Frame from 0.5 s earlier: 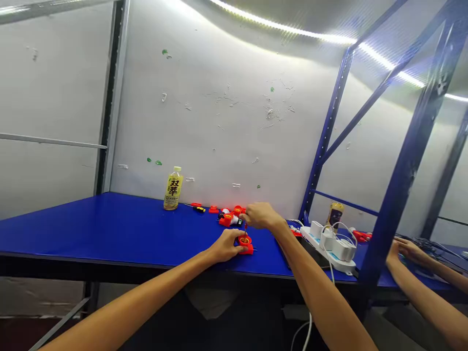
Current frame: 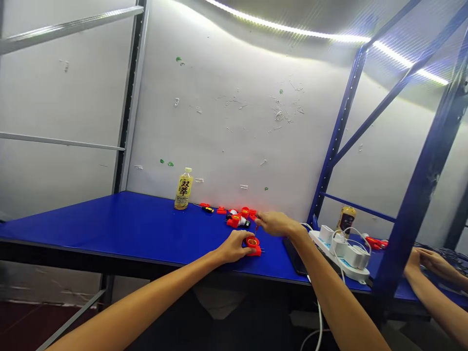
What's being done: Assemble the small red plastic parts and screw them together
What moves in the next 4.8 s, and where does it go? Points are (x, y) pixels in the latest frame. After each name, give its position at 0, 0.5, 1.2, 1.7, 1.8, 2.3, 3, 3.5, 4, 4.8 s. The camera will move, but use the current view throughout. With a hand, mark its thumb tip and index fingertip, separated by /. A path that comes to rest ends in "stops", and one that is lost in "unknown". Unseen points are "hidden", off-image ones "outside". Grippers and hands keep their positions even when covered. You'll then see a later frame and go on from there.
round red plastic toy part: (253, 246) (254, 246) (253, 244) (255, 242) (255, 241) (255, 243) (253, 244) (250, 239) (249, 238) (248, 235)
small red-handled screwdriver: (259, 224) (259, 228) (268, 249) (270, 254) (271, 253) (274, 253) (268, 238) (269, 239) (268, 240) (267, 262)
left hand: (255, 250)/(257, 239) (254, 251)/(257, 242) (251, 249)/(255, 242) (249, 245)/(259, 237) (249, 245)/(259, 236) (255, 245)/(259, 234) (253, 248)/(255, 238) (249, 241)/(253, 232) (247, 239)/(254, 229) (244, 242)/(256, 235)
right hand: (257, 219)/(259, 226) (257, 223)/(264, 234) (264, 246)/(272, 266) (271, 247)/(277, 270) (275, 247)/(280, 267) (276, 242)/(281, 266) (272, 234)/(271, 243) (272, 234)/(275, 245) (269, 236)/(273, 245) (272, 261)/(280, 277)

